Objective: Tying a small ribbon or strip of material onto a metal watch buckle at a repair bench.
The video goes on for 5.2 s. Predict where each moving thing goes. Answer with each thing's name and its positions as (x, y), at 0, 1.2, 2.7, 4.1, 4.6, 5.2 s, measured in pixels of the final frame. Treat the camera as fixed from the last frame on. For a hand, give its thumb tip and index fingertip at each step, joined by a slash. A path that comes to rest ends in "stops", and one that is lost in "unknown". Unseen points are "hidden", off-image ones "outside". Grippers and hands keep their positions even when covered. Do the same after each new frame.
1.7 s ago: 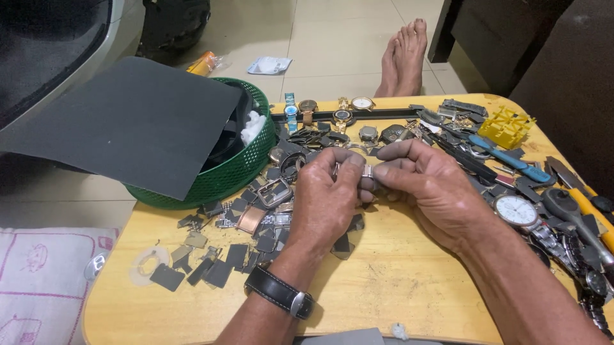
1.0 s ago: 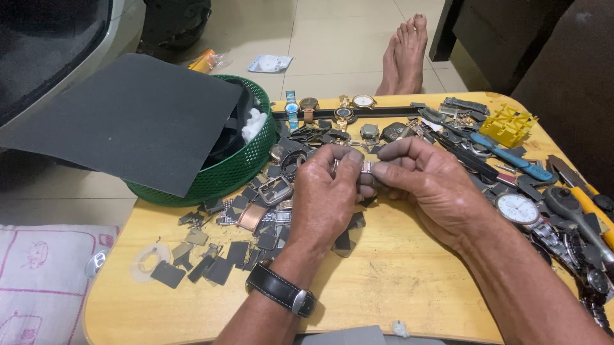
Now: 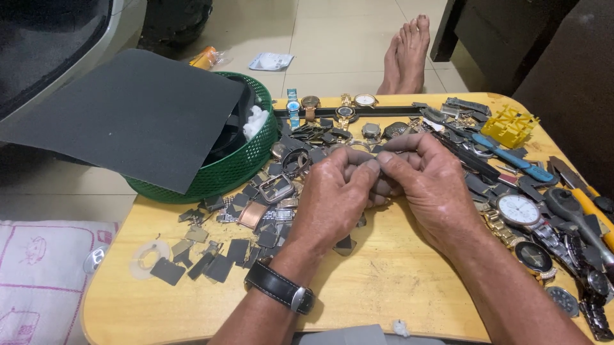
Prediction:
right hand: (386, 162)/(387, 146) (382, 163)/(384, 145) (390, 163)/(383, 140) (385, 165)/(384, 156) (385, 176)/(381, 158) (386, 169)/(383, 153)

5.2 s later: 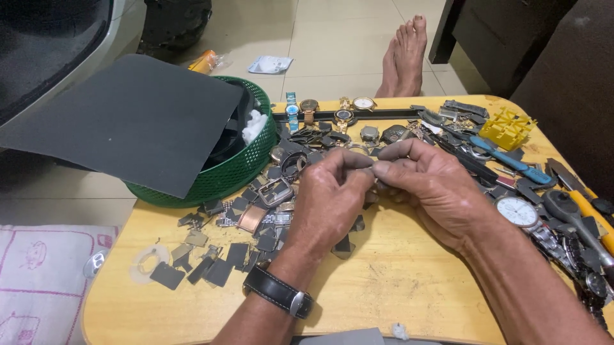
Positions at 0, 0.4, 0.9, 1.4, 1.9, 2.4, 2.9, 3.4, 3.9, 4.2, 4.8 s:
silver metal watch band with clasp: (372, 177) (373, 164) (391, 158) (400, 156) (376, 166) (375, 172) (377, 174) (392, 170) (371, 174) (364, 175) (364, 178)
left hand: (367, 176)/(371, 168) (368, 171)/(369, 164) (367, 173)/(365, 159) (373, 178)/(370, 152) (364, 176)/(359, 150) (361, 173)/(357, 145) (364, 177)/(365, 153) (358, 173)/(358, 151) (356, 172)/(352, 152) stops
right hand: (383, 171)/(381, 156) (386, 164)/(389, 143) (377, 164)/(380, 143) (379, 158)/(387, 140) (377, 167)/(377, 160) (378, 170)/(379, 159) (376, 161)/(377, 157) (370, 176)/(367, 169) (385, 159)/(382, 157) (372, 181)/(369, 163) (375, 182)/(368, 170)

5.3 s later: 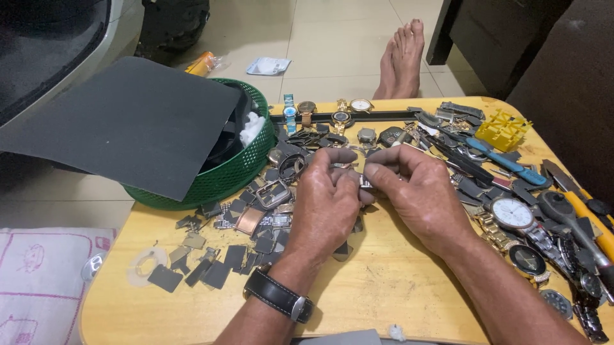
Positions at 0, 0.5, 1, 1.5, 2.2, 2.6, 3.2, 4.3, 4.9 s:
silver metal watch band with clasp: (365, 181) (358, 178) (359, 177) (361, 178) (368, 173) (365, 175) (362, 171) (377, 176) (370, 176)
left hand: (355, 178)/(352, 153) (352, 175)/(350, 155) (349, 173)/(348, 153) (351, 173)/(350, 154) (349, 168)/(353, 153) (351, 168)/(352, 150) (346, 168)/(347, 151) (356, 174)/(365, 179) (375, 182)/(368, 176)
right hand: (369, 176)/(367, 165) (367, 182)/(362, 175) (369, 181)/(367, 174) (366, 173)/(366, 164) (376, 167)/(373, 162) (368, 169)/(363, 158) (372, 176)/(369, 157) (386, 164)/(390, 149) (391, 163)/(394, 149)

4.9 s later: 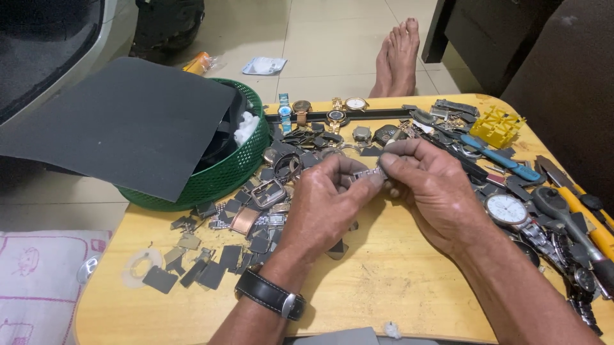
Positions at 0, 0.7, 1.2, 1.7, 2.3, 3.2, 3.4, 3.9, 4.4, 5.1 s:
silver metal watch band with clasp: (366, 174) (369, 177) (366, 179) (363, 177) (361, 178) (361, 178) (367, 177) (361, 178) (356, 182) (369, 179)
small dark strip of sandpaper: (382, 165) hidden hidden hidden hidden hidden hidden (362, 188) (365, 180) (369, 169)
left hand: (371, 180)/(364, 174) (361, 174)/(355, 162) (359, 173)/(352, 161) (358, 172)/(355, 163) (356, 171)/(354, 164) (356, 170)/(355, 162) (358, 170)/(357, 165) (354, 170)/(355, 164) (354, 169)/(355, 163) (357, 174)/(358, 170)
right hand: (388, 161)/(390, 146) (380, 172)/(375, 160) (379, 173)/(375, 162) (373, 184)/(368, 166) (375, 178)/(372, 158) (371, 183)/(367, 172) (379, 169)/(377, 158) (371, 185)/(365, 160) (364, 183)/(361, 174) (375, 165)/(374, 159)

